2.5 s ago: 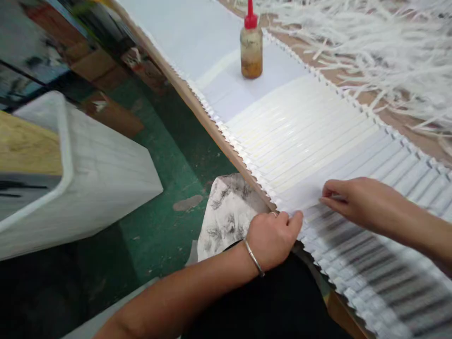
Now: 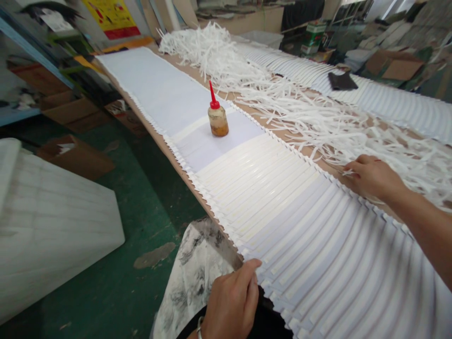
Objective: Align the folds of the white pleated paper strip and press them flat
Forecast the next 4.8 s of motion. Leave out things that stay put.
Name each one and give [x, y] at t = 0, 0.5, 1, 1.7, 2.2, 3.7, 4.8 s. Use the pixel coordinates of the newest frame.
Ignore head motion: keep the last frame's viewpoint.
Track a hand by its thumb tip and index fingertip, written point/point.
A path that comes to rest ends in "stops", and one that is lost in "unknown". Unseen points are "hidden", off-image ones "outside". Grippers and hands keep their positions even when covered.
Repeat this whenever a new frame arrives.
white paper strip: [349, 172] [358, 224] [283, 275] [273, 245] [292, 230] [296, 215] hidden
left hand: [252, 278]/[263, 266] [293, 297]/[299, 281] [270, 279]/[267, 297] [253, 279]/[262, 263] [255, 275]/[263, 253] [245, 272]/[259, 255] unknown
right hand: [351, 174]/[345, 173] [348, 267]/[343, 270] [284, 273]/[294, 283] [277, 243]/[283, 245] [297, 225]/[304, 227] [329, 184]/[333, 186] [320, 162]/[320, 165]

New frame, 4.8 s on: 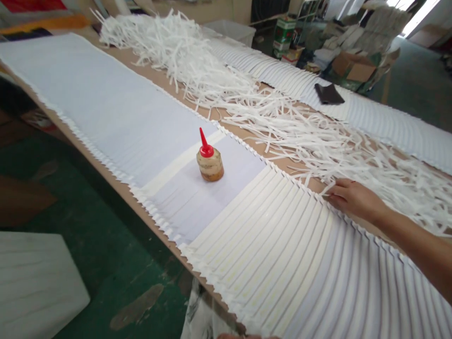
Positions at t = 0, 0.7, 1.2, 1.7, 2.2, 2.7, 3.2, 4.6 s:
white paper strip: [329, 187] [349, 267] outside outside [296, 338] [301, 327] [301, 321] [312, 271]

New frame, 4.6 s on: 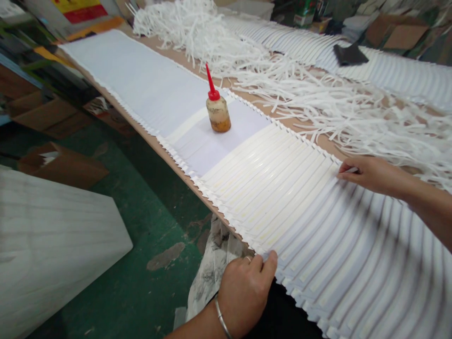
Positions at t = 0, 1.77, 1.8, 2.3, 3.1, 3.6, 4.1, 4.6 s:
white paper strip: hidden [376, 213] [376, 213] [294, 258] [282, 236] [305, 213] [308, 201] [303, 204]
left hand: [260, 271]/[274, 255] [296, 283]/[304, 271] [302, 284]/[310, 269] [280, 267]/[284, 284] [268, 268]/[274, 249] [264, 265]/[272, 246] [260, 262]/[270, 246] [255, 263]/[269, 246]

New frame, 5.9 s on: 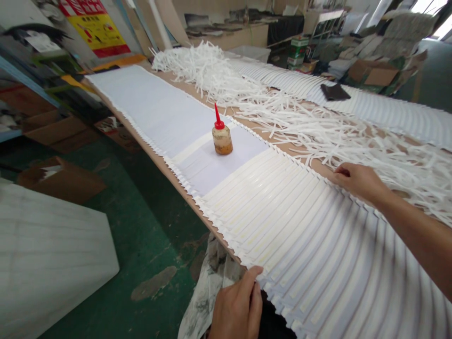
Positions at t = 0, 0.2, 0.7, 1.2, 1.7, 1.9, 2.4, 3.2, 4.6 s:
white paper strip: hidden [335, 162] [385, 204] [339, 296] [284, 284] [274, 273] [274, 252] [304, 223] [294, 221]
left hand: [252, 289]/[265, 273] [249, 294]/[261, 282] [282, 299]/[295, 295] [325, 301]/[332, 311] [284, 291]/[280, 303] [267, 283]/[268, 290] [256, 291]/[264, 280] [257, 285]/[265, 264] [246, 283]/[262, 264]
right hand: [333, 176]/[335, 177] [327, 165]/[333, 168] [390, 221]/[390, 219] [347, 301]/[364, 317] [286, 285]/[288, 290] [275, 270]/[282, 273] [278, 250]/[284, 250] [316, 210]/[322, 210] [322, 183]/[325, 185]

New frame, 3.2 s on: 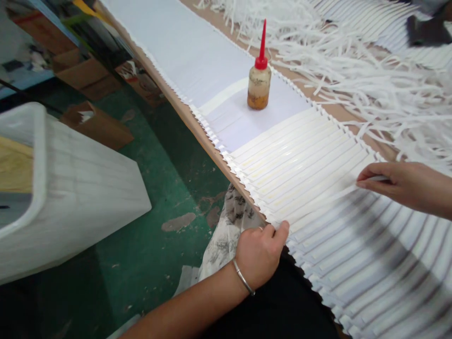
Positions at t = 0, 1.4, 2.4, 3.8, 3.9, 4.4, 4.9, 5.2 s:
white paper strip: [339, 195] [324, 192] hidden hidden hidden hidden hidden hidden
white paper strip: hidden hidden [419, 188] [296, 207] [296, 207] [325, 195] [327, 184] [325, 185]
left hand: [276, 240]/[286, 224] [267, 236]/[284, 224] [291, 246]/[303, 241] [275, 233]/[282, 224] [277, 234]/[284, 220] [275, 233]/[282, 216] [270, 231]/[280, 215] [270, 232]/[280, 215]
right hand: [356, 185]/[360, 186] [367, 158]/[369, 162] [425, 207]/[419, 208] [298, 205]/[304, 210] [298, 205]/[304, 209] [331, 190]/[337, 193] [349, 161]/[357, 169] [348, 159]/[355, 167]

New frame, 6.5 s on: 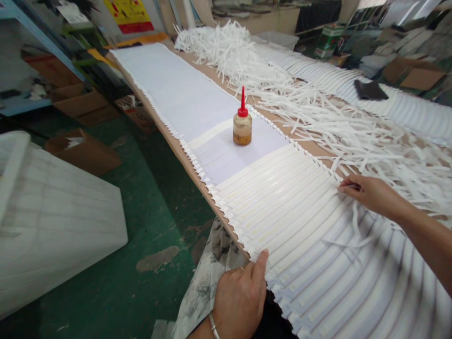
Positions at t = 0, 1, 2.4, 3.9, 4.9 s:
white paper strip: [359, 244] [359, 244] [348, 276] [268, 241] [302, 207]
left hand: [253, 278]/[266, 253] [250, 278]/[266, 251] [311, 292]/[316, 304] [258, 267]/[266, 243] [246, 262]/[260, 246]

